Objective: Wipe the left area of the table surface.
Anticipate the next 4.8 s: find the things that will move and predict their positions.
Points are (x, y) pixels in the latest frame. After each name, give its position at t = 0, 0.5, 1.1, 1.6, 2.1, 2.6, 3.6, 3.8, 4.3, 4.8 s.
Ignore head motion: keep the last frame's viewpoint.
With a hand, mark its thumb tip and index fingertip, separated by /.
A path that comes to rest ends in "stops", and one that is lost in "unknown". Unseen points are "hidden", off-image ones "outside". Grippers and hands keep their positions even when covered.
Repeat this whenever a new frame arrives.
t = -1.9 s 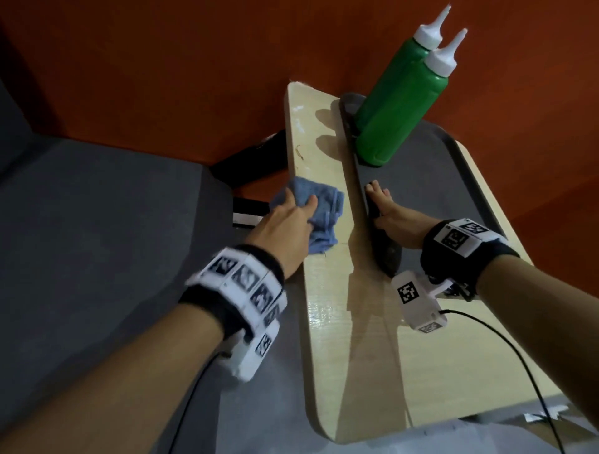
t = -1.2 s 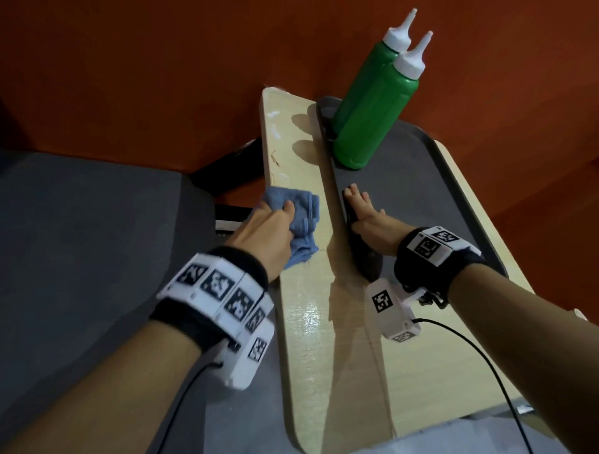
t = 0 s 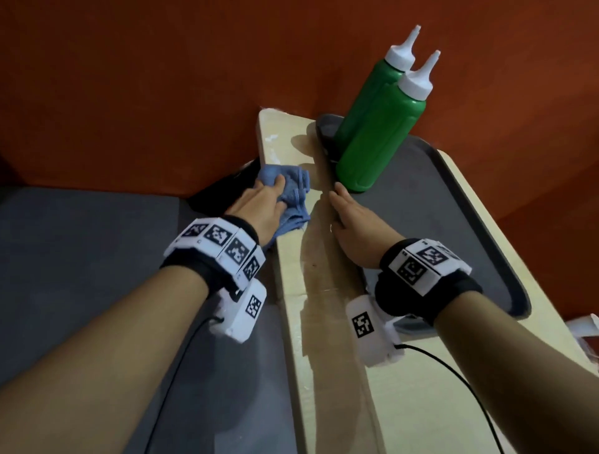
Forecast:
blue cloth rag: (286, 197) (285, 181) (281, 162) (278, 148) (276, 133) (275, 147) (260, 129) (274, 125) (261, 127) (269, 155)
left hand: (282, 198)/(278, 170) (282, 185)/(278, 156) (278, 165)/(273, 139) (274, 151)/(270, 129) (271, 139)/(269, 115) (269, 148)/(271, 127) (259, 124)/(260, 110) (274, 115)/(283, 109) (261, 120)/(266, 109) (269, 157)/(267, 130)
right hand: (341, 223)/(330, 195) (349, 190)/(335, 198) (324, 187)/(314, 171) (314, 196)/(309, 182) (315, 197)/(310, 174) stops

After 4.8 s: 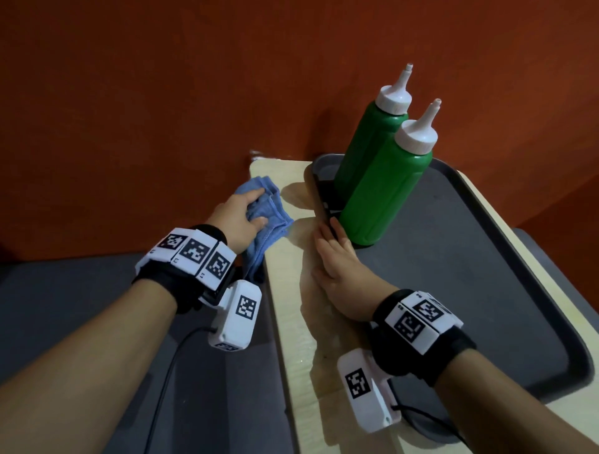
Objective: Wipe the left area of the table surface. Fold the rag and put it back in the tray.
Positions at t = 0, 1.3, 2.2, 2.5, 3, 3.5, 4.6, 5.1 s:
blue cloth rag: (265, 213) (272, 213) (302, 258) (321, 266) (335, 301) (352, 290) (367, 285) (455, 278)
left hand: (264, 217)/(260, 185) (271, 216)/(273, 186) (285, 229)/(299, 214) (311, 236)/(332, 223) (302, 251)/(338, 263) (292, 297)/(333, 241) (333, 281)/(335, 265) (411, 280)/(422, 245)
right hand: (318, 265)/(313, 235) (317, 266)/(312, 242) (353, 240)/(331, 235) (361, 223)/(346, 245) (387, 262)/(393, 278) (406, 277)/(401, 259) (410, 272)/(410, 266) (501, 267)/(499, 243)

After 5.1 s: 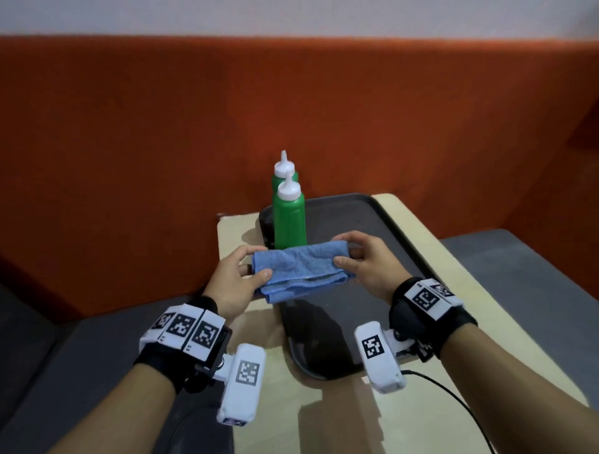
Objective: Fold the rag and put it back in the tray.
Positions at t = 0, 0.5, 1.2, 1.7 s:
blue cloth rag: (301, 270) (375, 219) (354, 255) (346, 270)
left hand: (269, 274)/(271, 254) (340, 226)/(319, 206) (328, 262)/(315, 250) (322, 274)/(309, 268)
right hand: (335, 259)/(332, 245) (420, 209)/(413, 192) (386, 241)/(380, 229) (376, 260)/(377, 261)

